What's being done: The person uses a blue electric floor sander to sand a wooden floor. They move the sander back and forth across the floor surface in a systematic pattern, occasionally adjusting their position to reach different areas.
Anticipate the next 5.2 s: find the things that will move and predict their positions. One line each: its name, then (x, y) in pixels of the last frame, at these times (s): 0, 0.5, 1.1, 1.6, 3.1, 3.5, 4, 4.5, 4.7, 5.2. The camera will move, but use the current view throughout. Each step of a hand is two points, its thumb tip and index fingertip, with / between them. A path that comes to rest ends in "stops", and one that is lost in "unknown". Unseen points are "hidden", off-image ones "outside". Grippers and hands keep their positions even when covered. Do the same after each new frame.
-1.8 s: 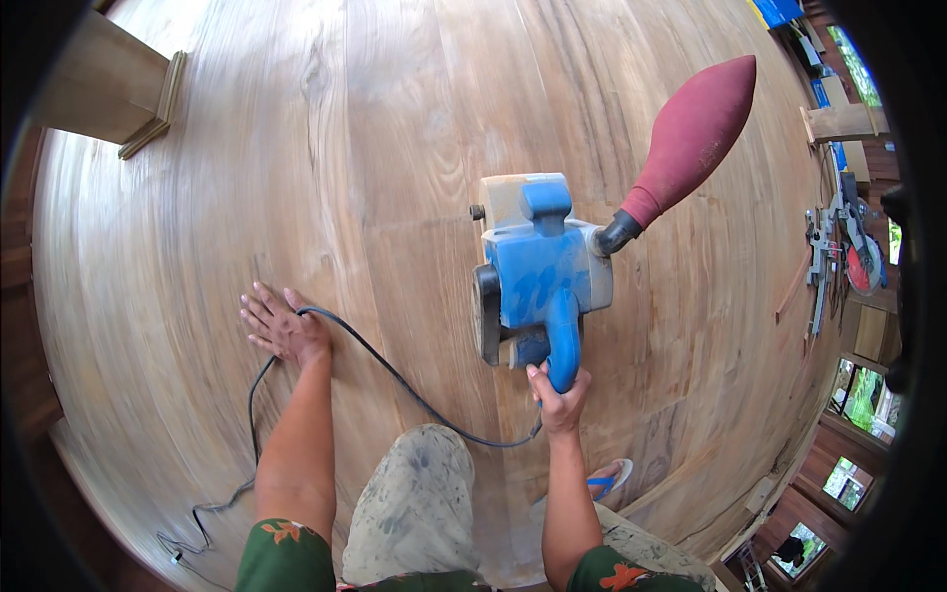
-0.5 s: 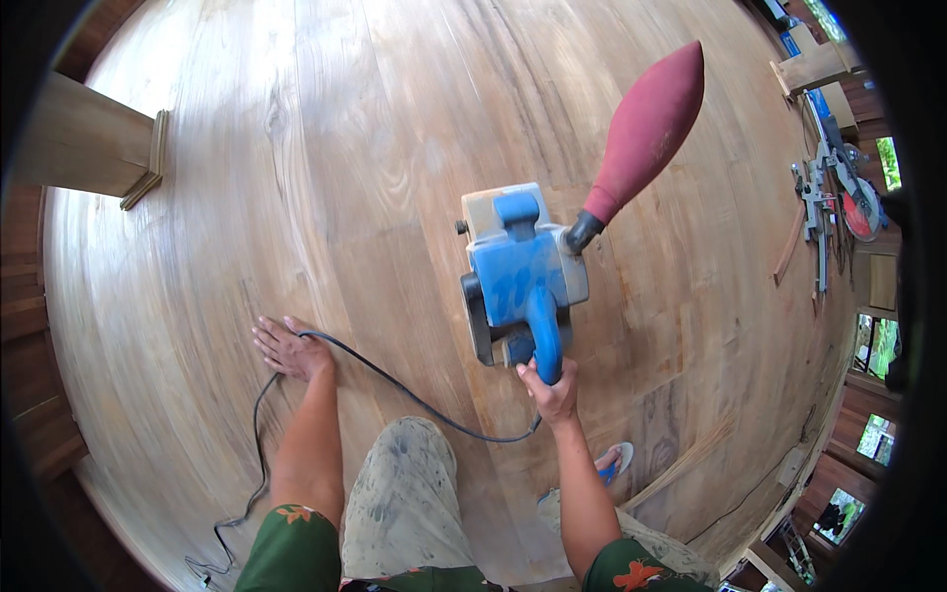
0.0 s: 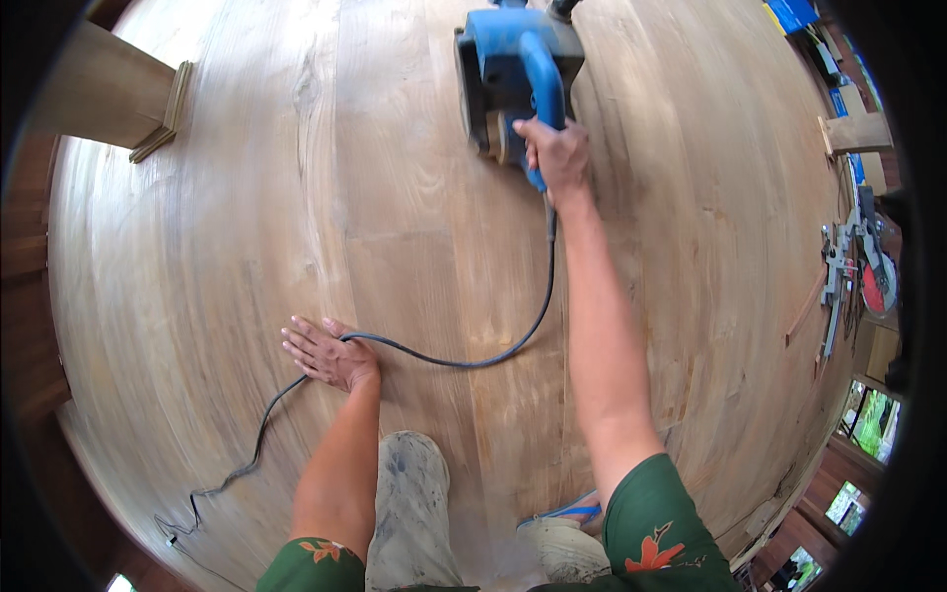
blue belt sander with red dust bag: (515, 62) (537, 112) (571, 239) (529, 43) (531, 59) (579, 214) (570, 232) (539, 43) (571, 97) (604, 285)
black power cord: (363, 336) (360, 337) hidden hidden hidden (359, 337) (449, 324) stops
right hand: (522, 123)/(527, 139) (543, 191)/(550, 206) (559, 332)/(564, 343) (532, 65)/(541, 76) (537, 64)/(549, 78) (573, 313)/(580, 323) (568, 323)/(572, 333) (536, 75)/(549, 88) (576, 164)/(582, 178) (592, 372)/(600, 382)

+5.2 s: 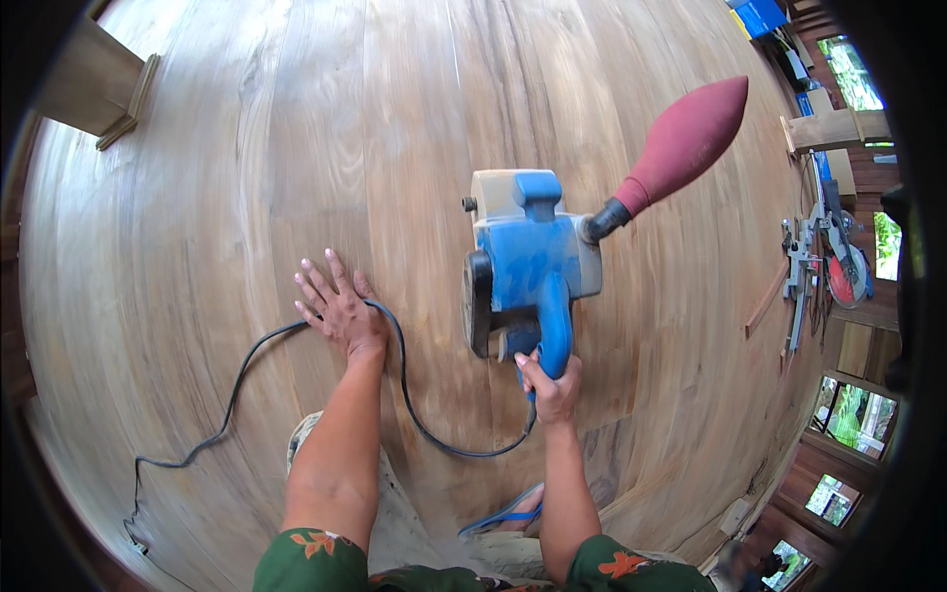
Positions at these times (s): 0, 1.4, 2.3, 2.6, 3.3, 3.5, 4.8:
blue belt sander with red dust bag: (530, 263) (510, 156) (519, 135) (523, 145) (486, 53) (504, 104) (530, 59)
black power cord: (376, 305) (414, 296) (420, 302) (418, 300) (420, 300) (420, 297) (419, 305)
left hand: (355, 275)/(327, 252) (396, 267)/(364, 246) (399, 274)/(366, 250) (396, 271)/(363, 248) (398, 273)/(364, 248) (397, 269)/(363, 245) (395, 277)/(362, 252)
right hand: (521, 355)/(530, 366) (510, 239)/(515, 250) (521, 208)/(531, 218) (522, 228)/(533, 240) (492, 111)/(502, 121) (508, 168)/(517, 181) (534, 111)/(543, 122)

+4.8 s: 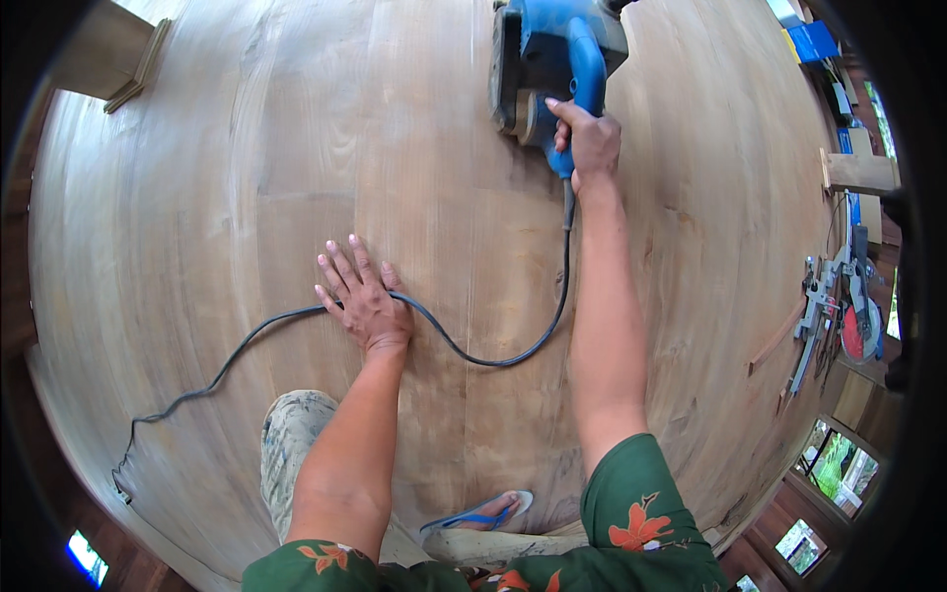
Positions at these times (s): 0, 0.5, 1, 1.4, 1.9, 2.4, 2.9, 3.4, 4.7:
blue belt sander with red dust bag: (553, 44) (569, 162) (561, 51) (557, 25) (585, 270) (597, 65) (588, 39) (600, 267) (573, 241)
black power cord: (405, 299) (403, 300) (401, 301) (405, 295) (401, 288) (446, 249) (445, 246) (444, 243) (427, 256)
right hand: (552, 103)/(561, 118) (548, 251)/(559, 264) (552, 116)/(561, 131) (556, 66)/(565, 80) (565, 356)/(569, 367) (584, 123)/(592, 143) (582, 64)/(591, 81) (581, 355)/(587, 367) (552, 328)/(556, 324)

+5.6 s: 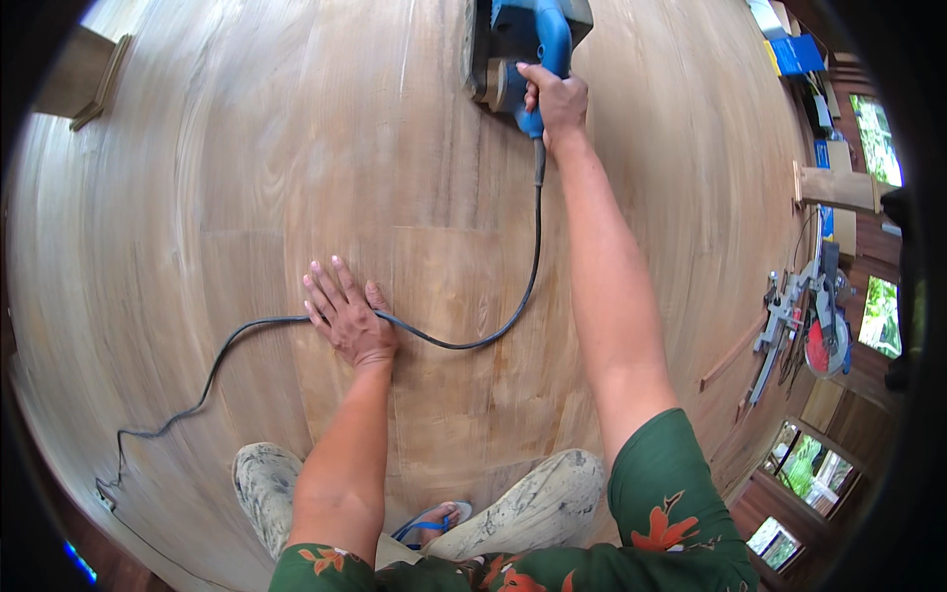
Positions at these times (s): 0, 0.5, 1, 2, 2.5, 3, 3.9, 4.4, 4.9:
blue belt sander with red dust bag: (524, 30) (503, 13) (494, 22) (529, 168) outside (582, 176) (598, 3) (601, 48) (595, 255)
black power cord: (385, 315) (384, 321) (377, 317) (365, 305) (377, 316) (374, 302) (378, 316) (372, 313) (371, 307)
right hand: (521, 66)/(529, 79) outside (489, 50)/(502, 64) (514, 252)/(517, 250) (520, 29)/(530, 40) (558, 254)/(563, 262) (583, 34)/(589, 42) (579, 99)/(584, 104) (575, 337)/(580, 340)

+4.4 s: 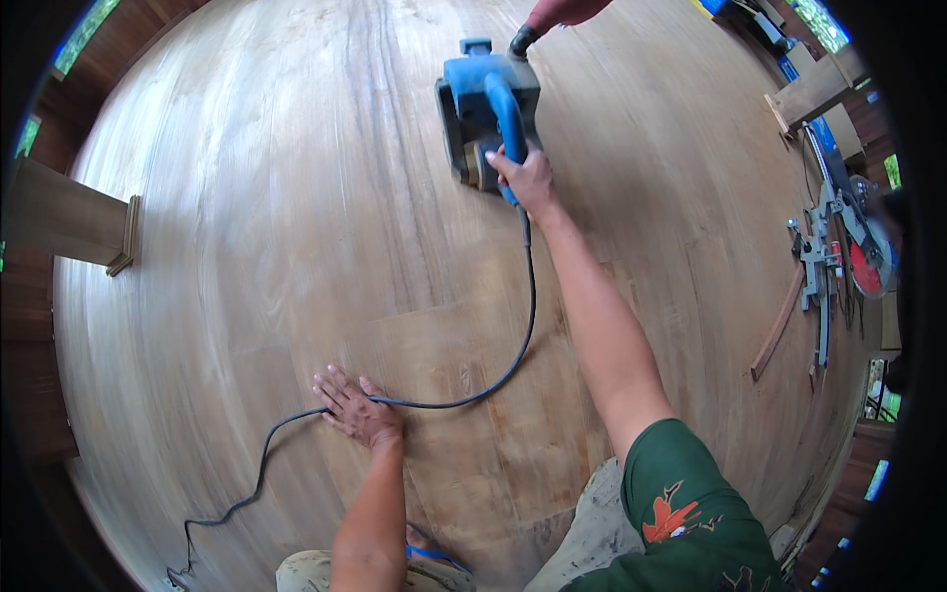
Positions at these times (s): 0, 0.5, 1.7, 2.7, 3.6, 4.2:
blue belt sander with red dust bag: (488, 98) (554, 293) (495, 159) (426, 53) (456, 216) (366, 86)
right hand: (489, 154)/(500, 156) (559, 379)/(569, 380) (499, 235)/(513, 240) (421, 84)/(434, 94) (468, 304)/(479, 309) (366, 121)/(385, 131)

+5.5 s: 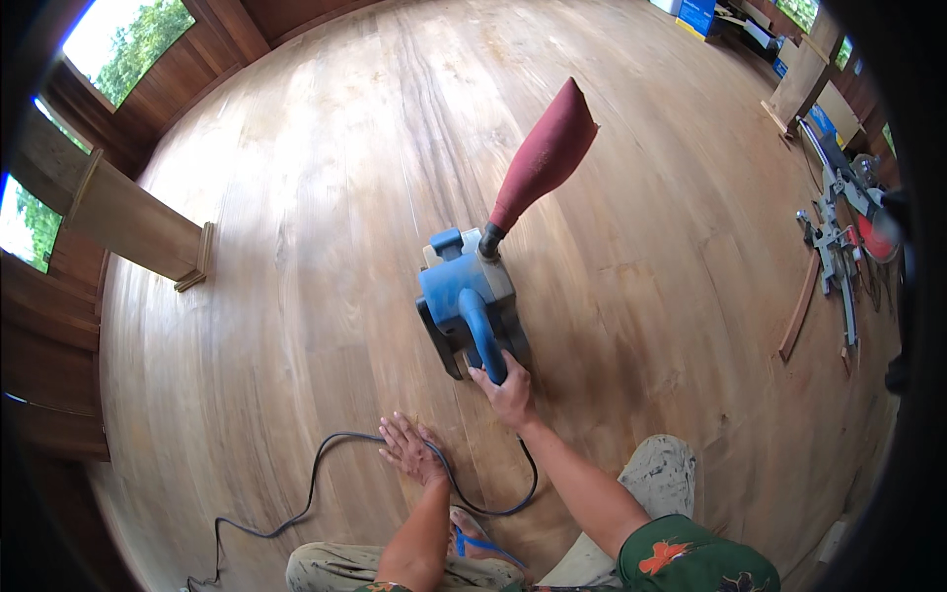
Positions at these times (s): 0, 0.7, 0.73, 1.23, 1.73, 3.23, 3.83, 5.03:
blue belt sander with red dust bag: (466, 296) (449, 153) (449, 155) (492, 211) (549, 366) (586, 304) (492, 169) (491, 172)
black power cord: (370, 437) (435, 447) (433, 445) (431, 442) (374, 559) (427, 590) (460, 590) outside
left hand: (422, 428)/(395, 414) (428, 436)/(399, 420) (428, 436)/(399, 420) (420, 427)/(395, 415) (373, 542)/(367, 537) outside outside outside
right hand: (473, 369)/(486, 368) (437, 148)/(451, 148) (439, 145)/(452, 147) (498, 271)/(512, 270) (545, 432)/(553, 440) (598, 363)/(607, 372) (501, 190)/(517, 199) (492, 176)/(504, 180)

